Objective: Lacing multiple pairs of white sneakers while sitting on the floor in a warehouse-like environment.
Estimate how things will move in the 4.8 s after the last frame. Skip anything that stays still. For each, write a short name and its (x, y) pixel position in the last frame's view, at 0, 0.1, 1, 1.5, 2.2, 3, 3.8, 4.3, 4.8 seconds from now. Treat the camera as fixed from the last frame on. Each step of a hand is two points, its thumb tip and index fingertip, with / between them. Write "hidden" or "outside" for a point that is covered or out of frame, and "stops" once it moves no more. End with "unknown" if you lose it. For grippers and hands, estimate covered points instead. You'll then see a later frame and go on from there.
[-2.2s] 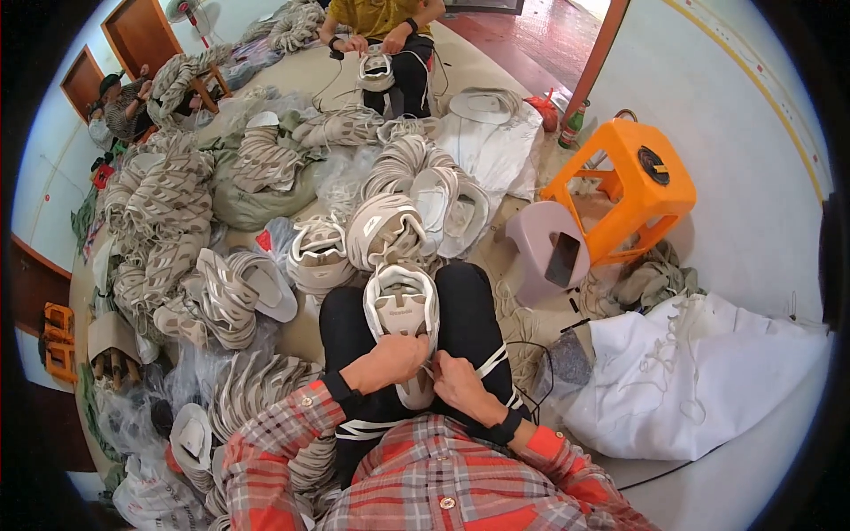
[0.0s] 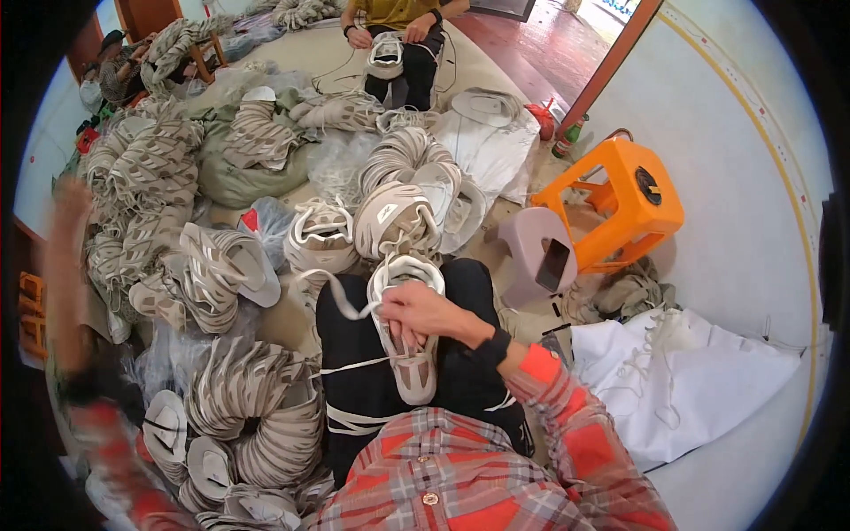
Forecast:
beige and white sneaker: (409, 332) (423, 319) (423, 319) (423, 319) (430, 316) (436, 303) (424, 317) (428, 320) (417, 322)
flat off-white shoelace: (365, 316) (372, 301) (340, 378) (344, 412) (411, 333) (419, 324) (417, 340) (472, 344) (454, 346)
left hand: (124, 314)/(124, 304) (344, 327)/(343, 313) (230, 423)/(231, 429) (193, 403)/(197, 400) (411, 354)/(405, 356) (430, 344)/(430, 347) (428, 358)/(414, 360) (409, 365)/(409, 365) (402, 335)/(406, 322)
right hand: (393, 322)/(404, 333) (375, 303)/(388, 318) (472, 317)/(482, 320) (486, 398)/(481, 389) (426, 354)/(422, 343) (430, 339)/(440, 342) (438, 278)/(430, 279) (802, 270)/(798, 272) (587, 299)/(587, 288)

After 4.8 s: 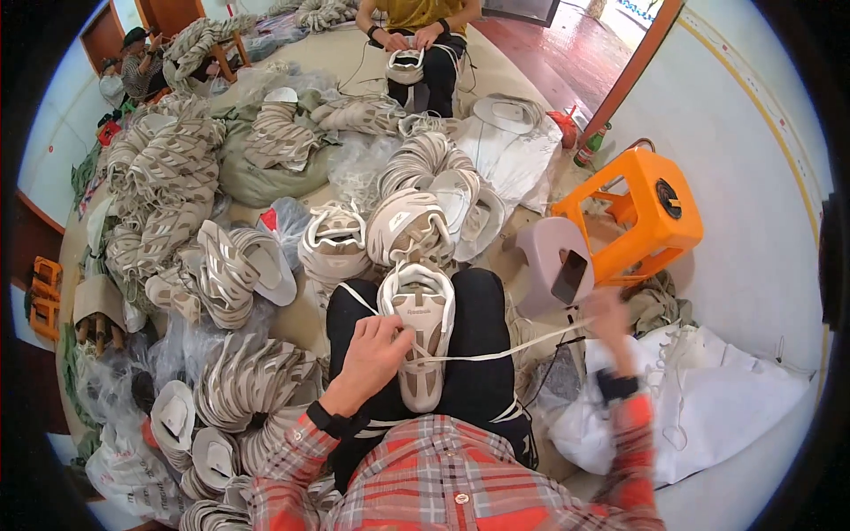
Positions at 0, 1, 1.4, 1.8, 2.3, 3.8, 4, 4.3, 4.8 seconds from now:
flat off-white shoelace: (454, 358) (437, 365) (442, 366) (430, 359) (426, 352) (345, 355) (394, 376) (396, 368) (406, 348)
left hand: (403, 347)/(408, 334) (434, 353)/(439, 350) (432, 358)/(431, 351) (391, 310)/(390, 300) (379, 340)/(381, 349) unknown
right hand: (588, 313)/(588, 302) (457, 361)/(459, 357) (457, 365)/(459, 362) (459, 376)/(460, 370) (465, 350)/(472, 344) (392, 374)/(393, 367) (371, 414)/(372, 409) (418, 356)/(416, 344) (416, 358)/(409, 336)

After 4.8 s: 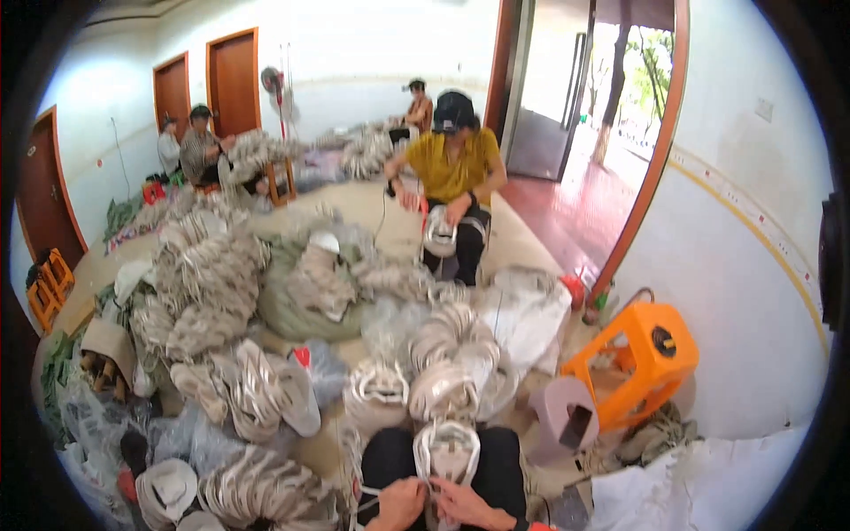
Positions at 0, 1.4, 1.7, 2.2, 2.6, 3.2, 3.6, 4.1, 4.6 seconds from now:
flat off-white shoelace: (425, 487) (486, 476) (487, 475) (490, 481) (493, 478) (493, 471) (489, 482) stops
left hand: (423, 488)/(417, 488) (391, 501)/(405, 491) (410, 501)/(418, 498) (417, 493)/(423, 489) (425, 492)/(420, 490) (408, 495)/(416, 496) (417, 501)/(419, 495) (433, 496)/(432, 492) (431, 491)/(429, 490)
right hand: (436, 495)/(429, 479) (681, 390)/(679, 383) (711, 363)/(707, 352) (766, 363)/(765, 351) (748, 348)/(745, 331) (718, 330)/(711, 315) (793, 338)/(793, 327) (724, 384)/(720, 384) (728, 380)/(725, 377)

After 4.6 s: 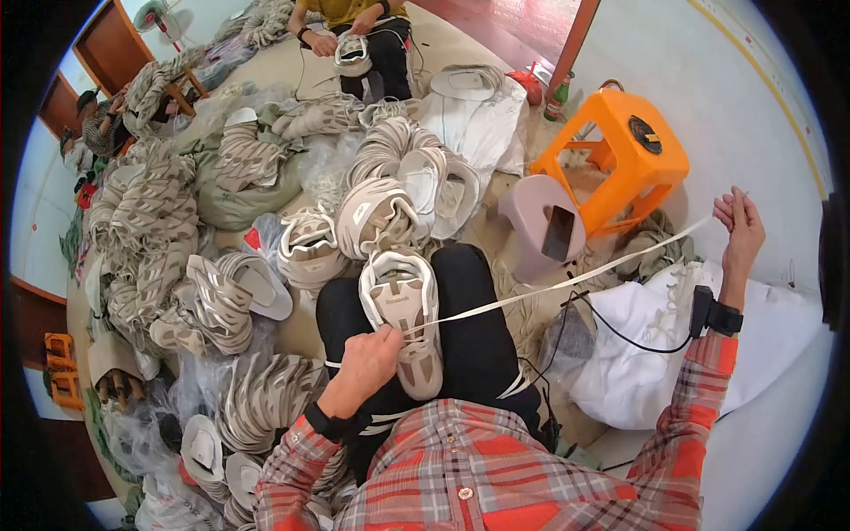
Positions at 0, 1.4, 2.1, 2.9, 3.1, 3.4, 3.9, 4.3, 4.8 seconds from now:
flat off-white shoelace: (449, 319) (415, 328) (421, 328) (402, 352) (403, 350) stops
left hand: (396, 345)/(392, 344) (397, 349)/(404, 349) (396, 350)/(401, 339) (384, 354)/(393, 347) (384, 352)/(391, 342) (390, 350)/(399, 342) (389, 352)/(398, 340) (405, 356)/(412, 349) (405, 350)/(410, 361)
right hand: (737, 194)/(731, 189) (441, 306)/(442, 303) (443, 301)/(444, 304) (411, 351)/(409, 344) (416, 349)/(420, 343) (424, 350)/(423, 344) (427, 343)/(428, 337) (418, 352)/(422, 355) (431, 343)/(428, 338)

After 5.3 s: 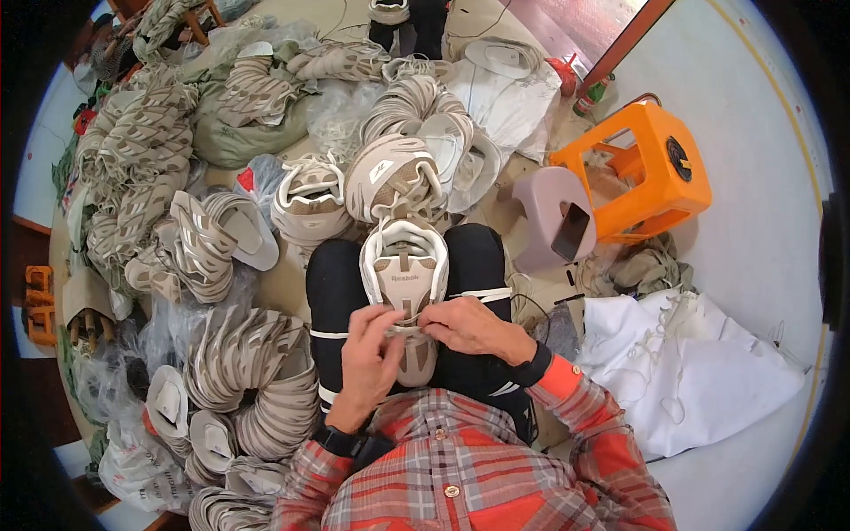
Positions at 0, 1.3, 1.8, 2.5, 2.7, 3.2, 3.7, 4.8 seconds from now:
beige and white sneaker: (405, 299) (406, 290) (415, 289) (427, 303) (422, 302) (410, 301) (403, 308) (415, 298)
flat off-white shoelace: (408, 327) (416, 325) (425, 323) (415, 325) (404, 327) (415, 313) (437, 312) (430, 343)
left hand: (402, 332)/(397, 317) (401, 350)/(413, 338) (413, 333)/(415, 328) (388, 341)/(385, 336) (379, 339)/(377, 331) (381, 328)/(387, 313) (384, 338)/(385, 323) (424, 334)/(426, 320)
right hand: (430, 329)/(429, 325) (440, 334)/(436, 326) (442, 323)/(442, 316) (431, 324)/(439, 312) (429, 331)/(440, 320) (474, 308)/(490, 303) (564, 298)/(569, 294) (450, 315)/(450, 314)

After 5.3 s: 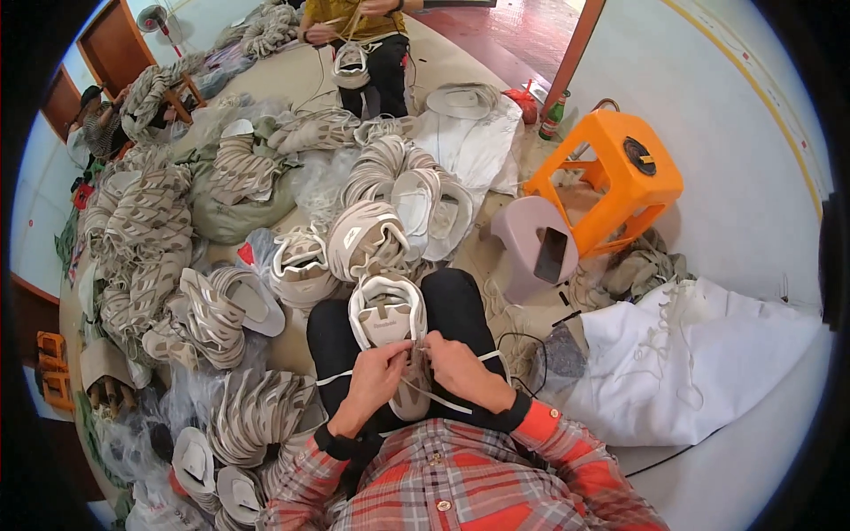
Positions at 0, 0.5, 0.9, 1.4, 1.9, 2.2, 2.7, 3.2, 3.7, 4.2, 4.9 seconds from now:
beige and white sneaker: (390, 339) (392, 344) (379, 354) (371, 360) (371, 360) (386, 348) (384, 346) (383, 346) (380, 345) (384, 344) (388, 338)
flat off-white shoelace: (414, 380) (393, 367) (390, 362) (358, 358) (346, 380) (434, 341) (397, 360) (397, 363) (383, 366) (368, 379) (386, 363)
left hand: (403, 353)/(409, 345) (360, 347)/(360, 335) (365, 365)/(367, 379) (115, 387)/(115, 374) (139, 289)/(147, 277) (385, 317)/(389, 305) (385, 315)/(393, 305) (388, 315)/(395, 305) (388, 317)/(395, 306) (386, 350)/(376, 344) (368, 361)/(371, 356)
right hand: (431, 356)/(431, 347) (417, 374)/(416, 360) (415, 366)/(418, 365) (431, 372)/(424, 359) (281, 293)/(270, 321) unknown

